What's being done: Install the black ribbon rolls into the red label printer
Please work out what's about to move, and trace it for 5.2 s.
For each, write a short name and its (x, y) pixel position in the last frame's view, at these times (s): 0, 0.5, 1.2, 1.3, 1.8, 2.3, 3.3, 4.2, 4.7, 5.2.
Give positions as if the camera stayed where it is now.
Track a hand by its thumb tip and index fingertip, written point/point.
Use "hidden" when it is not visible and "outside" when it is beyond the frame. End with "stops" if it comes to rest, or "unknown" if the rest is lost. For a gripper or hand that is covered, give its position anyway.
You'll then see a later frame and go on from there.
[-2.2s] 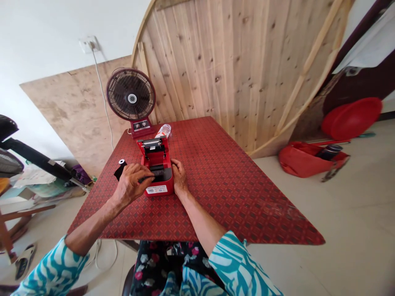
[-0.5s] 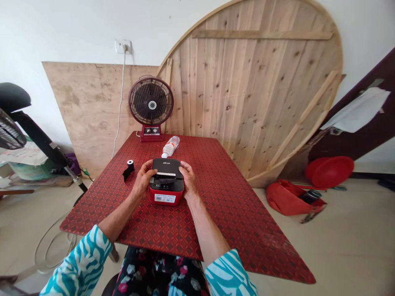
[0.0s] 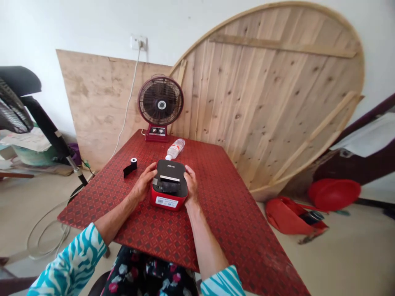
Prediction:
red label printer: (169, 185) (170, 183) (169, 181) (169, 181) (168, 181) stops
black ribbon roll: hidden hidden (170, 179) (170, 179) (170, 179) (169, 171) (145, 148) (150, 153) stops
black ribbon roll: (134, 164) (134, 164) (134, 164) (134, 164) (134, 164) (134, 164) (134, 164) (134, 164) (132, 162) (152, 166)
left hand: (158, 171)/(159, 161) (155, 180)/(159, 162) (155, 180)/(158, 162) (155, 180)/(159, 162) (160, 172)/(164, 166) (169, 174)/(170, 178) (146, 150)/(147, 140) (134, 154)/(132, 150) (135, 162)/(134, 161) (152, 167)/(155, 164)

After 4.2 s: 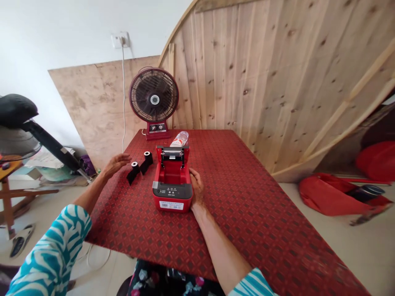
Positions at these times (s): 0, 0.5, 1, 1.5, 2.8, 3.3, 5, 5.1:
black ribbon roll: (135, 168) (132, 170) (147, 173) (171, 170) (172, 177) (173, 178) hidden hidden
left hand: (133, 161)/(131, 157) (134, 169)/(135, 168) (147, 174)/(152, 169) (172, 171)/(175, 169) (170, 173)/(171, 171) (173, 180)/(174, 183) (167, 206)/(173, 200) (153, 181)/(155, 172)

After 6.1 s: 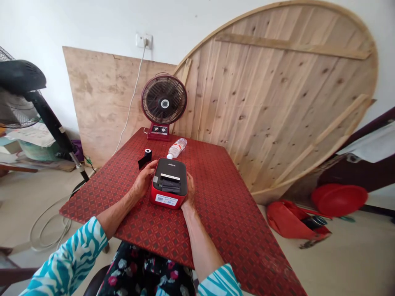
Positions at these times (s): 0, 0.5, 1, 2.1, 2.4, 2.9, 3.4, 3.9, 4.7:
black ribbon roll: hidden hidden (170, 176) (174, 170) (172, 169) (171, 171) (172, 170) (154, 144) (148, 147)
left hand: (155, 170)/(159, 161) (154, 179)/(159, 160) (155, 180)/(158, 160) (175, 174)/(182, 173) (170, 174)/(175, 171) (171, 174)/(176, 172) (172, 174)/(175, 173) (154, 147)/(155, 142) (148, 146)/(148, 146)

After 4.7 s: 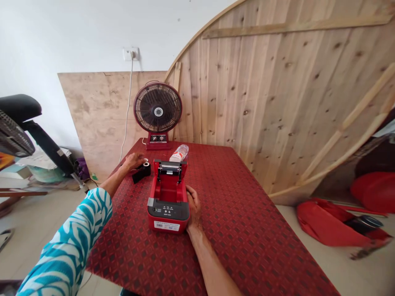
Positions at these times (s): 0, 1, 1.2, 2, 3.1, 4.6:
black ribbon roll: (146, 169) (146, 169) (146, 169) (146, 179) (155, 203) (167, 190)
left hand: (145, 161)/(146, 159) (145, 166)/(150, 166) (143, 172)/(150, 170) (148, 189)/(143, 170) (156, 214)/(152, 202) (163, 194)/(163, 190)
right hand: (187, 192)/(184, 186) (187, 191)/(184, 186) (187, 191)/(183, 186) (189, 189)/(186, 184) (159, 215)/(155, 197) (188, 204)/(182, 198)

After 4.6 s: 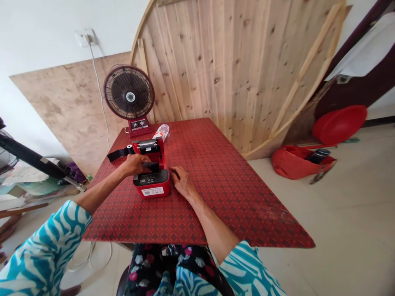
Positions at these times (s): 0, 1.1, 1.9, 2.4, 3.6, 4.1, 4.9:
left hand: (149, 171)/(149, 167) (146, 187)/(149, 184) (143, 190)/(148, 187) (141, 166)/(139, 160) (139, 180)/(139, 160) (140, 180)/(141, 162) (166, 167)/(162, 166)
right hand: (173, 174)/(167, 170) (173, 174)/(167, 172) (164, 155)/(161, 158) (166, 165)/(167, 159) (172, 168)/(170, 163) (171, 168)/(170, 164) unknown

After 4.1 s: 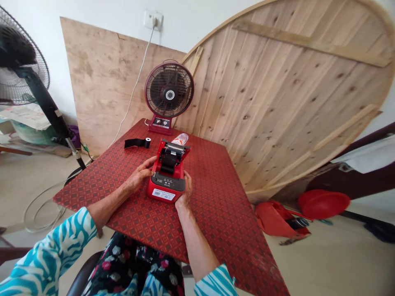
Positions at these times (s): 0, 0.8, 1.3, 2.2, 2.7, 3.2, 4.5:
black ribbon roll: (169, 163) (169, 167) (168, 167) (150, 138) (158, 145) (157, 146) hidden
black ribbon roll: (147, 143) (147, 143) (147, 143) hidden hidden (149, 141) (187, 174)
left hand: (154, 174)/(159, 157) (180, 173)/(177, 170) (166, 171)/(171, 169) (151, 140)/(152, 134) (158, 147)/(160, 144) (151, 145)/(153, 137) (180, 168)/(174, 170)

